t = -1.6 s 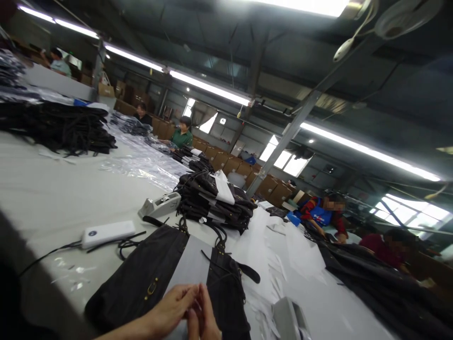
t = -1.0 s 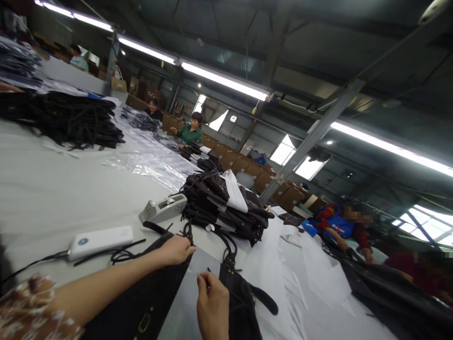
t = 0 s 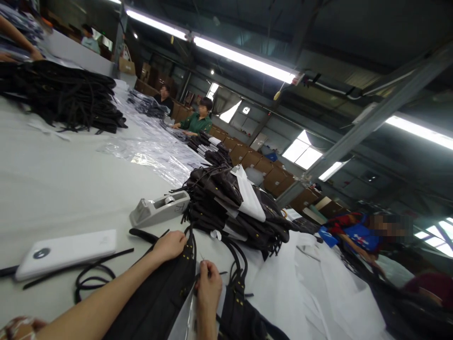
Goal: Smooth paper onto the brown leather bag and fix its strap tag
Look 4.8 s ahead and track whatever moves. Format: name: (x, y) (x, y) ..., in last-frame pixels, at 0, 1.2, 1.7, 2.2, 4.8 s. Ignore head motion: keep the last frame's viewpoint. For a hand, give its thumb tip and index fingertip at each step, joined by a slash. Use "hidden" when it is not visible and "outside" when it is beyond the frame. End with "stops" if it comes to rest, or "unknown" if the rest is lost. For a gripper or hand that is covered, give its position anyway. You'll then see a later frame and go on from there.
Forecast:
dark brown leather bag: (180, 302) (174, 302) (175, 295) (177, 298) (170, 272)
white hang tag: (190, 319) (182, 317) (175, 290) (169, 269) (184, 255)
left hand: (185, 240)/(181, 248) (187, 246)/(195, 248) (194, 242)/(187, 248) (192, 221)/(192, 231) (191, 240)/(192, 235)
right hand: (204, 261)/(200, 263) (199, 259)/(195, 263) (189, 245)/(185, 248) (193, 244)/(192, 243) (187, 240)/(182, 251)

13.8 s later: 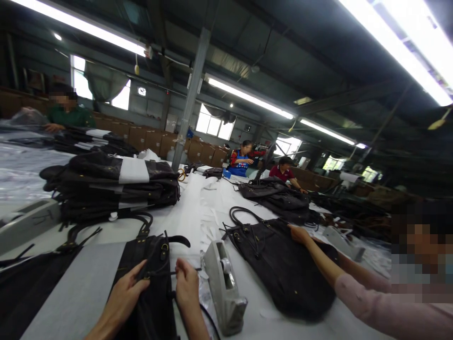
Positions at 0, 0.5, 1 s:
dark brown leather bag: (81, 293) (85, 288) (83, 278)
left hand: (147, 276)/(149, 257) (155, 276)/(154, 258) (157, 277)/(160, 259)
right hand: (178, 268)/(176, 256) (159, 256)/(164, 249) (162, 255)/(157, 247)

